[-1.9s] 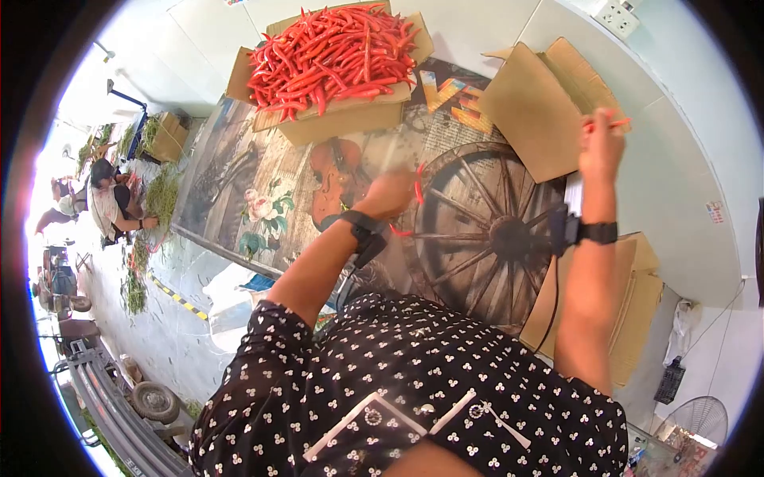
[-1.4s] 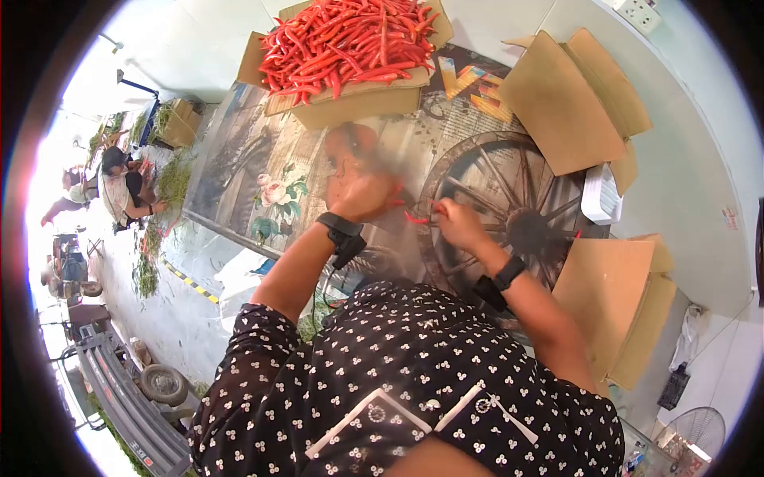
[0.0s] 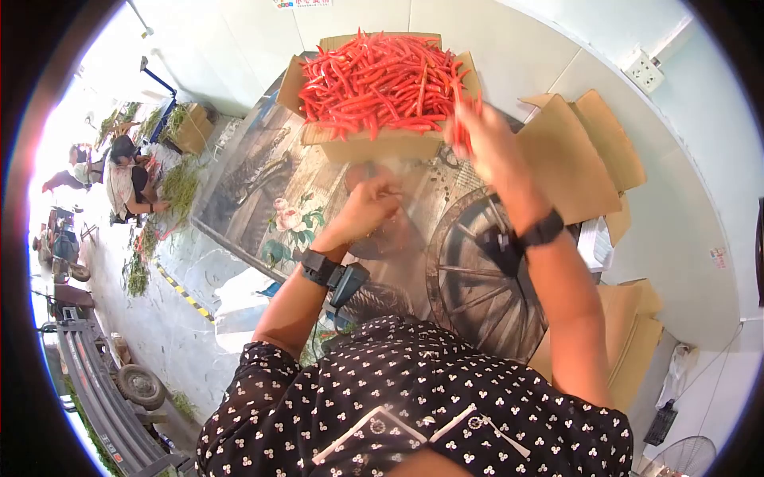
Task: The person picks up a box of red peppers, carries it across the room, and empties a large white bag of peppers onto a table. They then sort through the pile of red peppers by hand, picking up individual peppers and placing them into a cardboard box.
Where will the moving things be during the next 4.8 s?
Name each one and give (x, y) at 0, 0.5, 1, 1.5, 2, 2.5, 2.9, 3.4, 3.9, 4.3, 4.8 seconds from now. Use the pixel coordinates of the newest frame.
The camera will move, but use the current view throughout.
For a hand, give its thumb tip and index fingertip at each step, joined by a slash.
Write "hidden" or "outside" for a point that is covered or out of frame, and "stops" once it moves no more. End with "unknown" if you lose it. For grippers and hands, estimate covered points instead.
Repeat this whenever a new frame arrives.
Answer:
cardboard box full of red peppers: (382, 92) (382, 92) (378, 88) (378, 83) (383, 95) (321, 172) (313, 176) (296, 258) (269, 364) (271, 379) (285, 375)
left hand: (397, 201)/(404, 186) (361, 171)/(361, 168) (332, 130)/(319, 126) (297, 87)/(294, 78) (295, 93)/(299, 91) (234, 203)/(231, 182) (255, 252)/(237, 234) (333, 327)/(311, 334) (289, 404)/(285, 408) (291, 407)/(291, 411) (307, 400)/(307, 403)
right hand: (459, 104)/(452, 112) (473, 113)/(460, 117) (473, 80)/(461, 82) (465, 76)/(447, 73) (475, 84)/(459, 82) (409, 141)/(411, 125) (399, 105)/(381, 105) (285, 167)/(280, 185) (245, 321)/(242, 326) (246, 350)/(244, 354) (260, 350)/(255, 352)

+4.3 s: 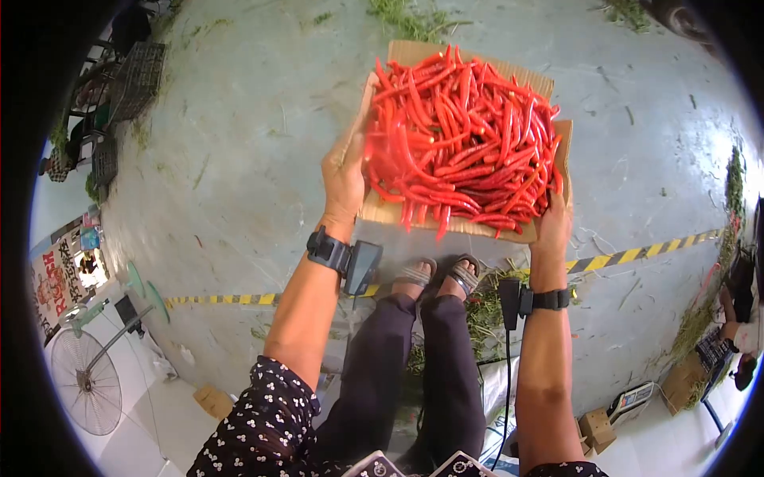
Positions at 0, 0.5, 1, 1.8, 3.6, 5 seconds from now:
cardboard box full of red peppers: (463, 143) (441, 165) (415, 141) (415, 141) hidden hidden
large white woven sack: (499, 411) (499, 411) (499, 411) outside hidden hidden
left hand: (362, 134)/(365, 115) (352, 170)/(352, 153) (380, 211)/(379, 177) (491, 453)/(504, 438) unknown
right hand: (554, 184)/(552, 164) (522, 195)/(528, 176) (476, 393)/(492, 384) outside unknown

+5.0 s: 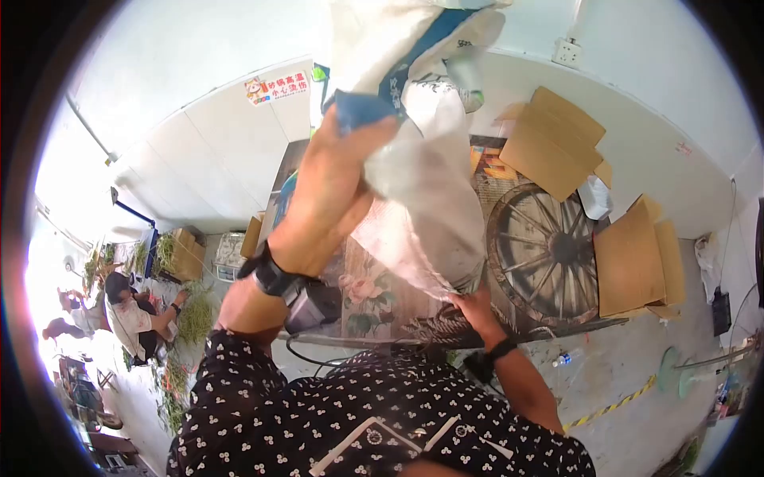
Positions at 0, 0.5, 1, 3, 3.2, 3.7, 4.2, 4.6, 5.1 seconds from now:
large white woven sack: (420, 161) (449, 125) (475, 93) (188, 232) (147, 325) (307, 443) (306, 429) stops

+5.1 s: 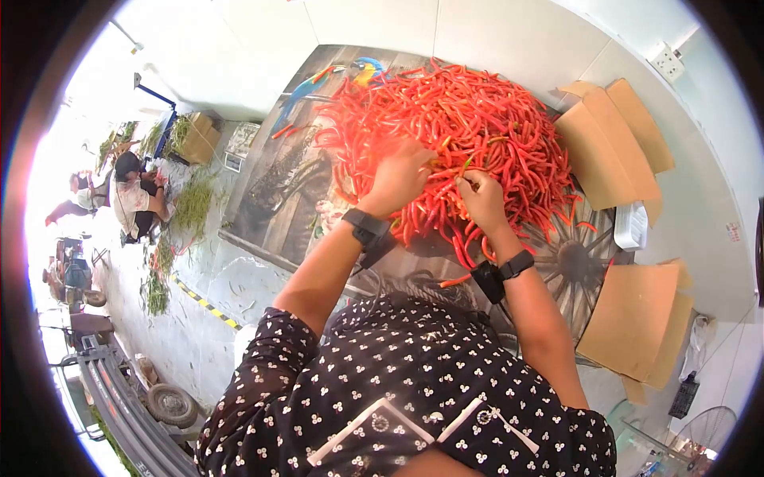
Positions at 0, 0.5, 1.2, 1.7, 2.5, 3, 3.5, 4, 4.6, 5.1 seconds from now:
handful of yellow-orange peppers: (466, 174) (489, 197) (487, 201) (492, 201) (471, 209) (458, 202) (462, 188) (462, 193) (454, 197) (477, 197)
left hand: (425, 170)/(431, 159) (421, 182)/(420, 180) (439, 209)/(443, 203) (433, 192)/(430, 196) (360, 199)/(358, 194) (377, 173)/(371, 167) (382, 163)/(384, 162) (377, 155)/(371, 151) (374, 183)/(376, 185) (447, 218)/(450, 215)
right hand: (459, 180)/(460, 181) (484, 198)/(477, 196) (480, 194)/(476, 193) (491, 196)/(485, 182) (463, 199)/(461, 201) (446, 192)/(443, 195) (452, 179)/(455, 185) (454, 184)/(452, 192) (440, 186)/(442, 190) (462, 196)/(459, 193)

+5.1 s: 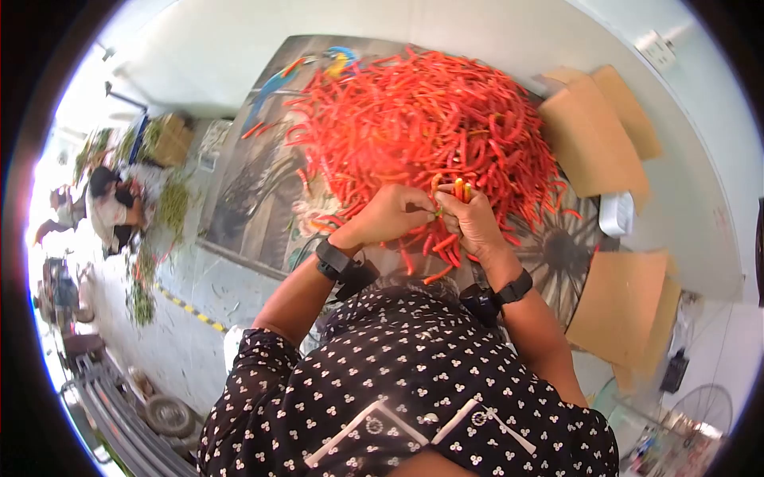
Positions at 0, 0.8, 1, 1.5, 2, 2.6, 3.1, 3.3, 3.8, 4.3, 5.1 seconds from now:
handful of yellow-orange peppers: (458, 194) (688, 308) (651, 236) (461, 143) (503, 153) (486, 175) (557, 150) (660, 119) hidden hidden hidden
left hand: (428, 217)/(431, 214) (399, 188)/(402, 172) (384, 190)/(382, 173) (363, 197)/(362, 188) (406, 134)/(412, 129) (405, 138)/(405, 140) (419, 145)/(427, 147) (416, 153)/(425, 149) (423, 175)/(425, 168) (367, 194)/(369, 188) (406, 216)/(418, 206)
right hand: (443, 194)/(439, 190) (680, 306)/(684, 309) (640, 233)/(641, 225) (464, 147)/(465, 134) (497, 155)/(493, 159) (484, 169)/(473, 162) (556, 142)/(548, 131) (654, 110)/(650, 103) (470, 152)/(465, 133) (490, 199)/(494, 194) (475, 245)/(470, 230)

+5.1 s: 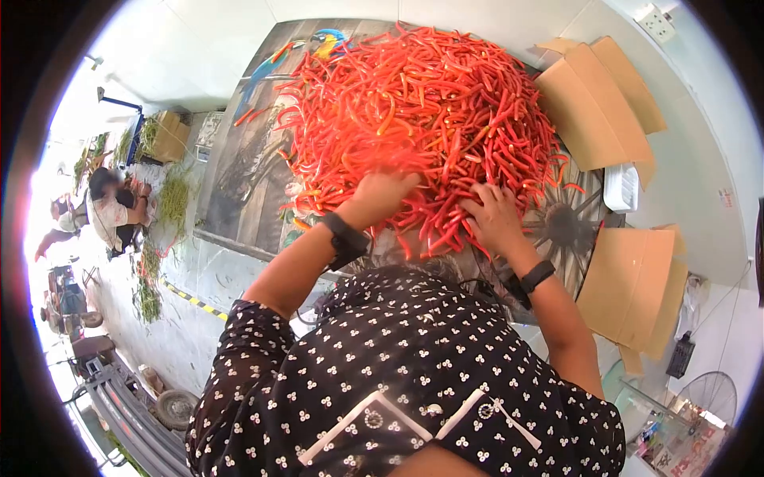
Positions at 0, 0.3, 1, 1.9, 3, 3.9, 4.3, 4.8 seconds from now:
handful of orange and dark peppers: hidden hidden (480, 149) (452, 191) (444, 177) (450, 182) (434, 185) (467, 181)
left hand: (400, 192)/(412, 181) (372, 190)/(371, 180) (385, 171)/(398, 166) (361, 127)/(363, 124) (406, 169)/(408, 170) (388, 157)/(387, 151) (422, 176)/(424, 171) (424, 141)/(418, 138)
right hand: (473, 220)/(467, 204) (497, 230)/(495, 221) (480, 154)/(478, 149) (446, 170)/(441, 172) (431, 181)/(430, 182) (448, 172)/(442, 167) (434, 164)/(425, 165) (468, 168)/(467, 167)

